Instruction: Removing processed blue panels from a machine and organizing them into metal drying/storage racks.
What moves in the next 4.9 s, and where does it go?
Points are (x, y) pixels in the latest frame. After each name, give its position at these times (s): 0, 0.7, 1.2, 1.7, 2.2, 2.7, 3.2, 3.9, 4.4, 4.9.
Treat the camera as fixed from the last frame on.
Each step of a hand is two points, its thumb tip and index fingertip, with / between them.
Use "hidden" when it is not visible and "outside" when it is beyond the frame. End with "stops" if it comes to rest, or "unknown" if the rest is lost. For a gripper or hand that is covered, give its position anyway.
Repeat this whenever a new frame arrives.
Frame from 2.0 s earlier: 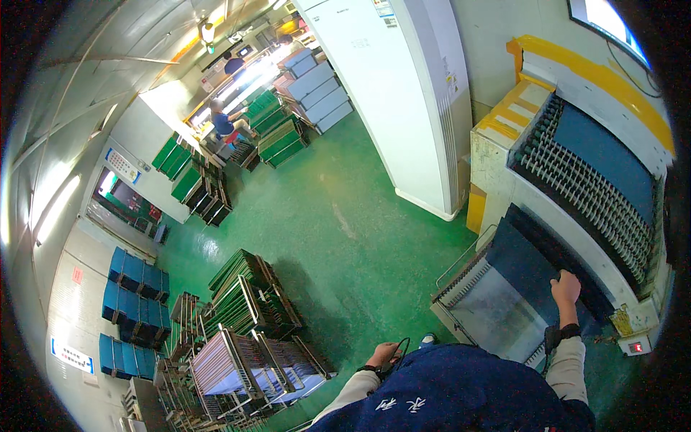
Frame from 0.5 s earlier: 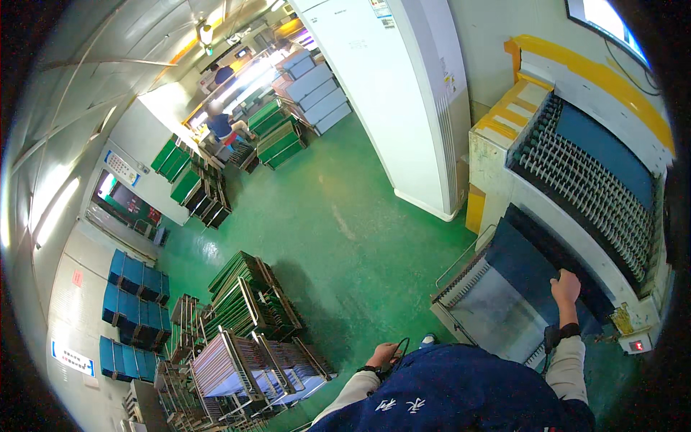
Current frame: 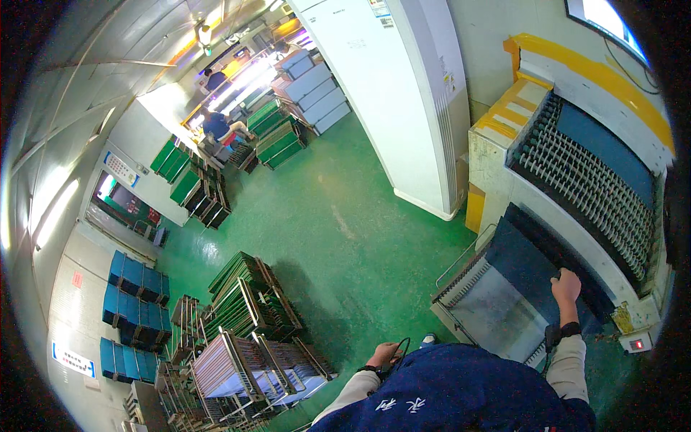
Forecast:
blue panel: (529, 270) (528, 272) (522, 277) (559, 247) (625, 202) (625, 207) (637, 200) (629, 189) stops
right hand: (554, 282)/(562, 273) (555, 281)/(564, 270) (557, 284)/(565, 272) (617, 273)/(624, 261) (615, 267)/(616, 262) (591, 246)/(592, 247) (598, 235)/(591, 236) (597, 232)/(590, 232) (579, 253)/(575, 257) (559, 277)/(563, 270)

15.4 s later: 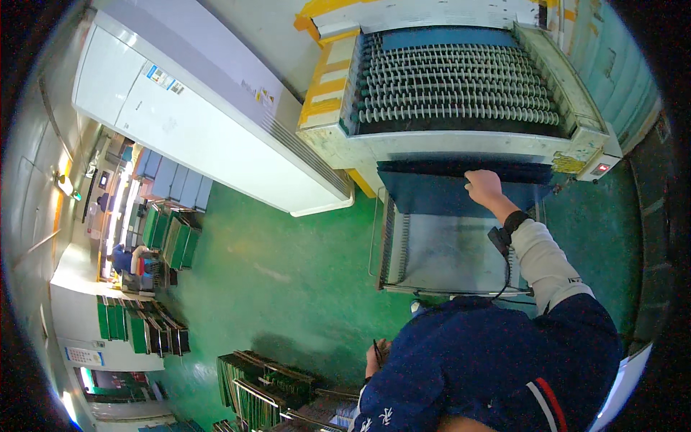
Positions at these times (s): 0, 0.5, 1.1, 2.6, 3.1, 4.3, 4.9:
blue panel: (459, 194) (457, 201) (467, 131) (462, 65) stops
right hand: (469, 186)/(472, 181) (468, 192)/(470, 186) (531, 116)/(529, 104) (482, 108)/(476, 118) (465, 176)/(466, 170) (471, 185)/(473, 180) (470, 186)/(473, 182)

